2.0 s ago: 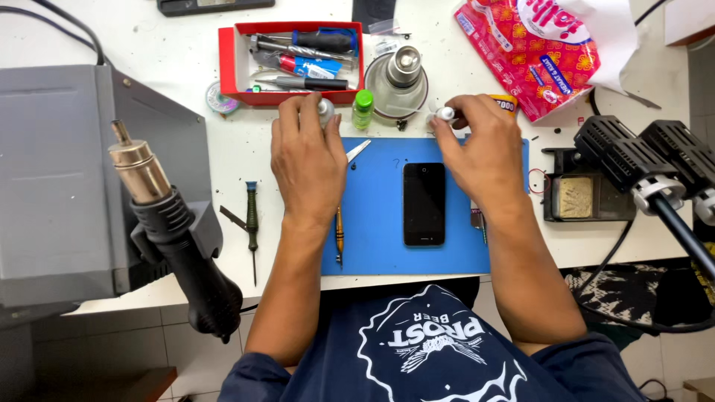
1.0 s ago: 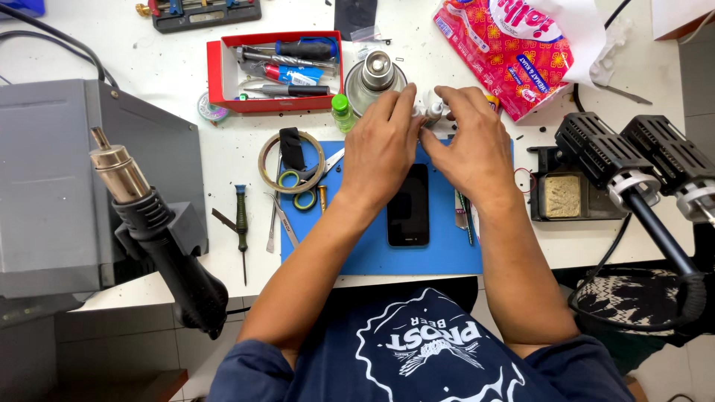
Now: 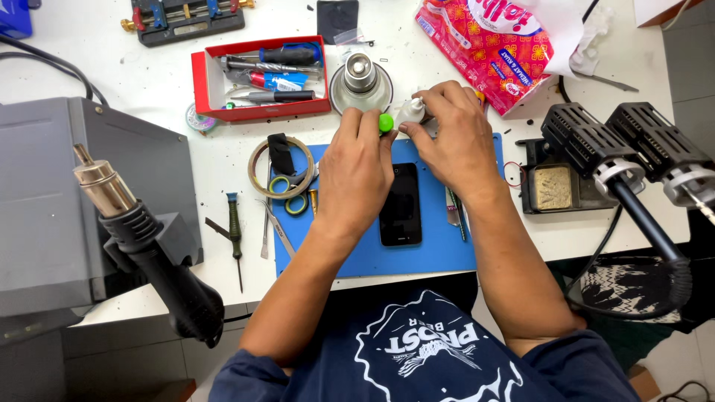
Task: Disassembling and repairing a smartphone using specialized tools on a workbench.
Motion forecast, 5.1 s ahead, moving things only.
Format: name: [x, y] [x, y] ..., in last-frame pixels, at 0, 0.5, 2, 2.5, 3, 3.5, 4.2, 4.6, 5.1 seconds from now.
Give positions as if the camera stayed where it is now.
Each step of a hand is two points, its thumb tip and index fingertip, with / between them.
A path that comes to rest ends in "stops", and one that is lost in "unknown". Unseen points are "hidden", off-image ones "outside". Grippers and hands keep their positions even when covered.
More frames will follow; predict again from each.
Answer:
silver precision screwdriver: [271, 66] [271, 66] [271, 66] [271, 66] [271, 66] [259, 103] [274, 117] [267, 123] [295, 77]
gray and black pen-shaped tool: [277, 97] [277, 97] [277, 97] [277, 97] [277, 97] [277, 97] [277, 97] [264, 133] [277, 92]
small green-capped bottle: [384, 124] [401, 106] stops
left hand: [389, 130]/[379, 116] [402, 116]/[391, 90] [312, 188]/[304, 180] [310, 194]/[295, 196] [307, 178]/[295, 188] [309, 172]/[295, 170] [308, 171]/[293, 152] [312, 171]/[295, 151] [308, 161]/[283, 140]
right hand: [405, 124]/[415, 96] [417, 122]/[424, 93] [305, 117]/[309, 110] [307, 136]/[313, 129] [294, 111]/[306, 110] [292, 107]/[284, 99] [290, 137]/[291, 117] [285, 141]/[286, 122] [309, 110]/[300, 94]

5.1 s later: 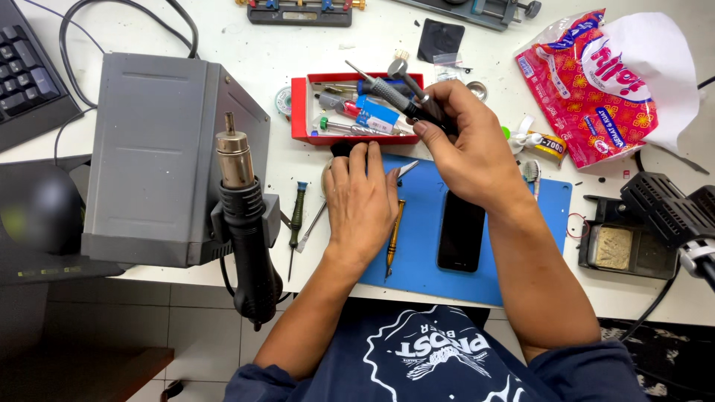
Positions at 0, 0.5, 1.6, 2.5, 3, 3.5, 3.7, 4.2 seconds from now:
black smartphone: [461, 230] [461, 230] [461, 230] [467, 229] [457, 227] [475, 213] [463, 210] [467, 234]
silver precision screwdriver: [416, 89] [513, 150] [585, 220] [620, 245] [654, 245] [630, 257] [613, 251] [614, 260]
gray and black pen-shaped tool: [400, 100] [464, 157] [502, 227] [624, 251] [629, 264] stops
left hand: [395, 169]/[375, 144] [373, 168]/[367, 141] [460, 213]/[470, 195] [492, 253]/[493, 207] [454, 287]/[487, 239] [496, 245]/[511, 211] [480, 217]/[505, 192] [497, 236]/[526, 213]
right hand: [420, 123]/[416, 106] [469, 180]/[467, 154] [540, 228]/[544, 219] [541, 230]/[555, 218] [566, 230]/[567, 211] [551, 230]/[549, 214] [533, 228]/[528, 212] [526, 233]/[523, 219]

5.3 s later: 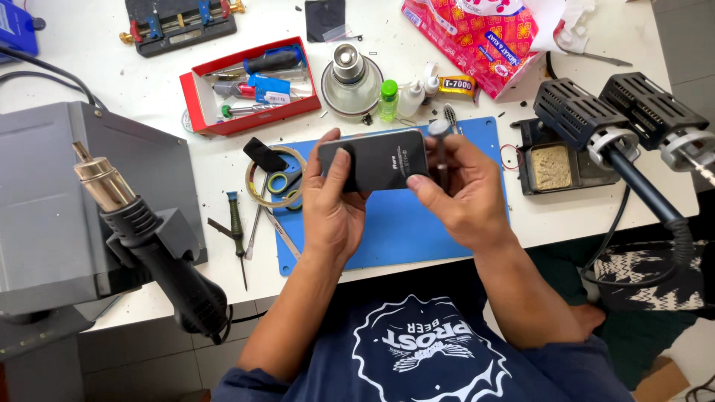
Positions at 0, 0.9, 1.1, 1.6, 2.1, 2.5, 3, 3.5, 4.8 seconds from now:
black smartphone: [372, 161] [297, 186] [292, 207] [314, 196] [382, 185] [369, 188] [367, 190] [367, 191] [376, 190]
silver precision screwdriver: [440, 154] [358, 201] [365, 188] [385, 150] [470, 135] [458, 143] stops
left hand: [338, 157]/[329, 133] [321, 186]/[292, 136] [314, 204]/[283, 157] [339, 197]/[316, 149] [396, 188]/[403, 158] [387, 189]/[389, 160] [385, 191]/[388, 161] [386, 193]/[389, 164] [394, 191]/[399, 159]
right hand: [412, 183]/[422, 144] [348, 212]/[347, 197] [323, 218]/[326, 195] [373, 169]/[368, 158] [478, 138]/[487, 119] [450, 148]/[505, 98] [448, 147]/[500, 100] [445, 149]/[498, 102] [447, 158]/[495, 105]

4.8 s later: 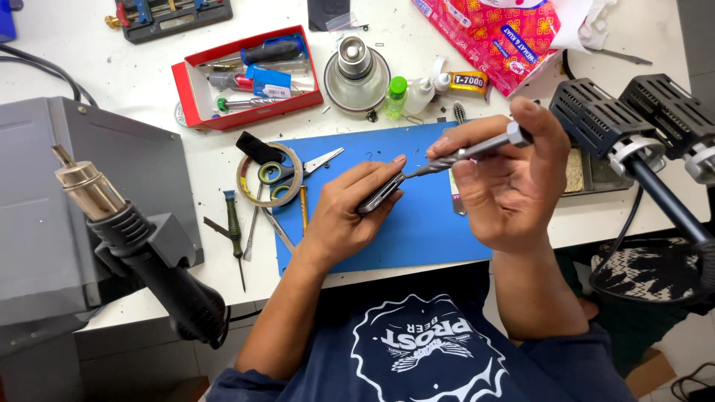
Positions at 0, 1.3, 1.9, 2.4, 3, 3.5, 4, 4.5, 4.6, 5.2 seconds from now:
silver precision screwdriver: [469, 152] [474, 166] [473, 170] [473, 167] [476, 181] [474, 176] [472, 163] [479, 159] [449, 159] [420, 186]
left hand: [399, 193]/[406, 160] [391, 191]/[393, 161] [392, 190]/[393, 161] [406, 202]/[376, 148] [402, 198]/[381, 149] [397, 194]/[374, 147] [398, 190]/[372, 147] [391, 187]/[365, 145] [389, 186]/[367, 143] [374, 192]/[363, 142]
right hand: [460, 165]/[520, 113] [472, 174]/[533, 131] [471, 180]/[533, 140] [481, 168]/[518, 139] [476, 182]/[502, 171] [461, 183]/[524, 119] [459, 169]/[533, 95] [461, 162]/[523, 88] [433, 165]/[445, 119] [397, 175]/[394, 177]

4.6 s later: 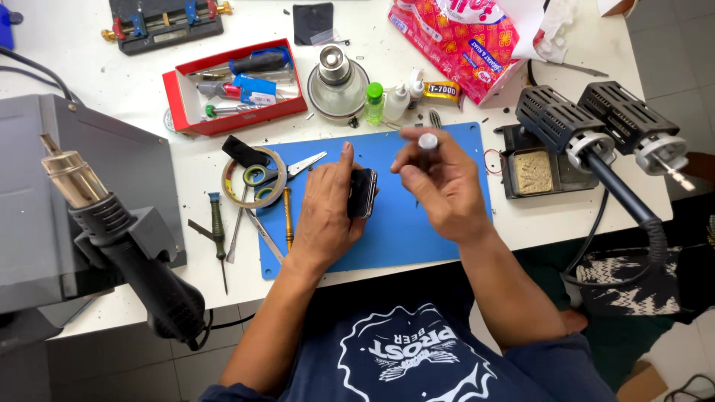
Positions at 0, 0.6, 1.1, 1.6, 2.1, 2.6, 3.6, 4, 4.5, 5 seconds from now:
black smartphone: [360, 193] [360, 194] [337, 195] [353, 195] [361, 198] stops
silver precision screwdriver: [425, 160] [398, 186] [370, 149] [396, 129] [447, 180] [438, 193] [439, 188] [441, 191] [436, 200] [443, 196]
left hand: [371, 190]/[348, 146] [357, 196]/[344, 145] [344, 189]/[307, 145] [359, 191]/[351, 147] [372, 194]/[374, 164] stops
right hand: [410, 166]/[419, 123] [377, 176]/[374, 178] [376, 156]/[379, 155] [390, 138]/[383, 138] [442, 183]/[478, 128] [431, 194]/[476, 144] [433, 186]/[473, 148] [434, 192]/[477, 155] [426, 202]/[470, 166] [436, 195]/[483, 158]

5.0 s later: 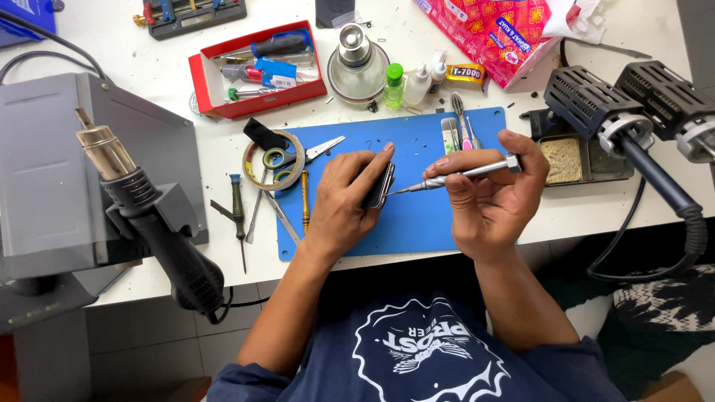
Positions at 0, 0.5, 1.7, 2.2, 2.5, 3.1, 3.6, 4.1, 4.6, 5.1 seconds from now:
left hand: [387, 179]/[392, 146] [411, 212]/[387, 141] [411, 221]/[389, 146] [412, 211]/[386, 141] stops
right hand: [453, 175]/[504, 136] [467, 176]/[520, 138] [461, 182]/[513, 146] [445, 182]/[504, 139] [457, 182]/[514, 144] [458, 183]/[507, 135] [460, 184]/[502, 133] [476, 171]/[509, 122] [471, 180]/[513, 126] [474, 174]/[519, 121]

